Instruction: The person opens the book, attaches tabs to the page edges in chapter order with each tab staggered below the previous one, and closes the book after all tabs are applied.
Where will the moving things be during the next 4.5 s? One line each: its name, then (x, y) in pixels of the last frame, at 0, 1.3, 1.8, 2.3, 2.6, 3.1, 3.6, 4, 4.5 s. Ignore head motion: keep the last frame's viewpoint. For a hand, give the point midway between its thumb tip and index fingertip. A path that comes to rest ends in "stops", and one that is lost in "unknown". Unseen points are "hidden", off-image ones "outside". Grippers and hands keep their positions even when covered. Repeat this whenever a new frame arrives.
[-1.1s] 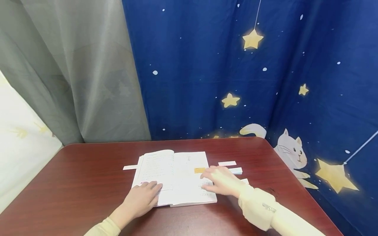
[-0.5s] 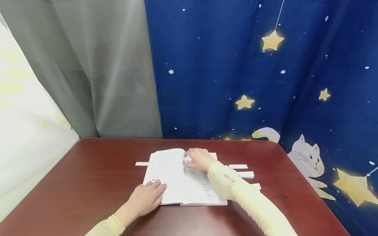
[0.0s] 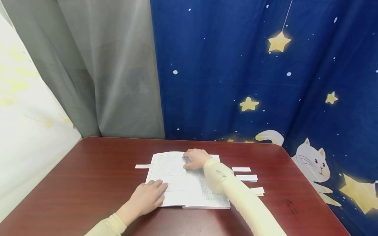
right hand: (180, 163) (179, 180) (178, 187) (177, 195) (179, 200) (180, 205) (182, 206) (181, 204) (195, 200)

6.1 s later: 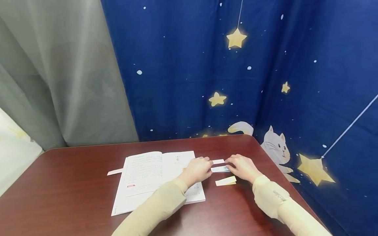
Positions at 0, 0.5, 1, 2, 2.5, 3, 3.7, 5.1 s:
pad of light blue sticky tabs: (220, 169) (220, 169) (220, 169) (221, 170) (221, 167) (218, 168) (204, 171) (195, 173)
left hand: (207, 169) (209, 171) (210, 172) (211, 172) (210, 169) (208, 169) (193, 172) (182, 176)
right hand: (223, 166) (222, 169) (221, 171) (220, 171) (220, 169) (217, 170) (203, 172) (199, 173)

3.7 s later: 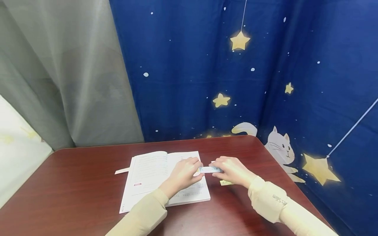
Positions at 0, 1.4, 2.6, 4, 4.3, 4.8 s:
pad of light blue sticky tabs: (209, 170) (200, 171) stops
left hand: (199, 171) (188, 174) stops

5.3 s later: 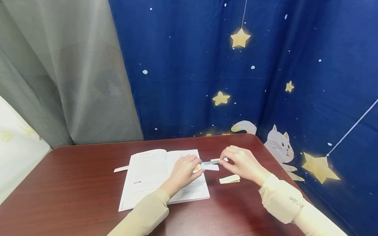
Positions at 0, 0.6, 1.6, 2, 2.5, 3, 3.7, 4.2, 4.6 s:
pad of light blue sticky tabs: (210, 167) (222, 167) (226, 171) stops
single light blue sticky tab: (211, 162) (227, 160) (235, 162) (235, 162) (233, 163) (223, 161) (209, 159) (204, 159) (203, 159)
left hand: (199, 167) (212, 166) (214, 171) (216, 173) (215, 174) (203, 174) (185, 164) stops
right hand: (217, 163) (234, 160) (243, 163) (242, 163) (240, 164) (229, 161) (214, 158) (208, 158) (208, 157)

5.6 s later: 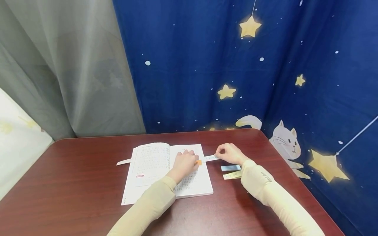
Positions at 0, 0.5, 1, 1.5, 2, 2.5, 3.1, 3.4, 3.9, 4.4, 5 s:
left hand: (194, 163) (196, 166) (197, 167) (198, 168) (201, 168) stops

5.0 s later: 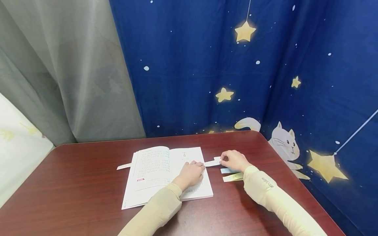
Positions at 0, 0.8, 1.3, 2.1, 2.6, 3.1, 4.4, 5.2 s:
left hand: (200, 171) (182, 165) (147, 156) (133, 162) (137, 168) (141, 172) (146, 179) (162, 188)
right hand: (218, 163) (219, 156) (219, 148) (220, 154) (220, 160) (221, 162) (223, 170) (209, 186)

